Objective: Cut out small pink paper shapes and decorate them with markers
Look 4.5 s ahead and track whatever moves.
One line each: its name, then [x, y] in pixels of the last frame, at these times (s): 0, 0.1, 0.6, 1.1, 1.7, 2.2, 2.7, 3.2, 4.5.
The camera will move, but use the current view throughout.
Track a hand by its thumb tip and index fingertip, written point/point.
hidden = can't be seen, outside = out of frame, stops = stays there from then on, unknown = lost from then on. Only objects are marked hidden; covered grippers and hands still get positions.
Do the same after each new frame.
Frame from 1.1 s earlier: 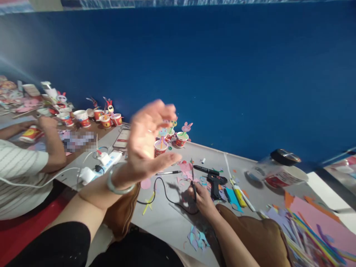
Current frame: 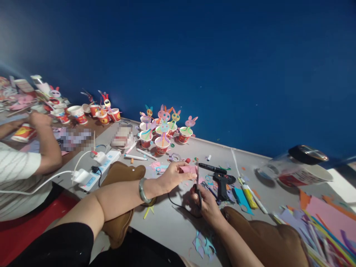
left hand: [200, 179]/[194, 172] [201, 177]/[194, 173] [200, 175]/[191, 174] [199, 174]/[189, 175] [199, 173]/[190, 175] [199, 175]/[190, 176] [198, 172]/[189, 175] [195, 173]/[186, 175] [194, 172]/[187, 174]

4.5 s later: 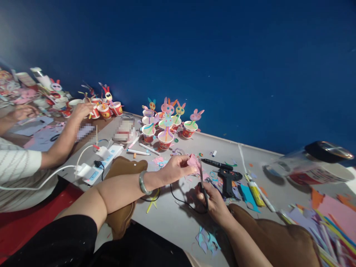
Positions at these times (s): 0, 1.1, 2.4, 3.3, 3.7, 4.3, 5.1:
small pink paper piece: [194, 163] [194, 163] [196, 164] [198, 164] [198, 165] [200, 166] [201, 167]

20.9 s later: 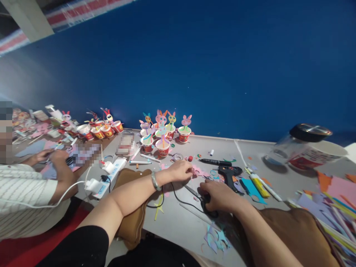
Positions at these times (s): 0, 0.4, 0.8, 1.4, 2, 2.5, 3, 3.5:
black-handled scissors: [202, 199] [207, 190] [225, 163] [214, 163] [208, 164] [206, 162] [198, 168] [194, 175]
small pink paper piece: [196, 171] [192, 160] [193, 158] [194, 160] [186, 154] [195, 159] stops
left hand: [192, 173]/[190, 175] [192, 158]/[188, 159] [192, 156]/[187, 157] [196, 160]/[190, 161] [188, 155]/[185, 154] [194, 161]/[190, 161] stops
right hand: [210, 204]/[205, 196] [216, 198]/[214, 195] [218, 168]/[224, 166] [201, 167]/[205, 164] [197, 169]/[201, 168] [201, 166]/[204, 164] [203, 163]/[198, 167] [192, 175]/[191, 179]

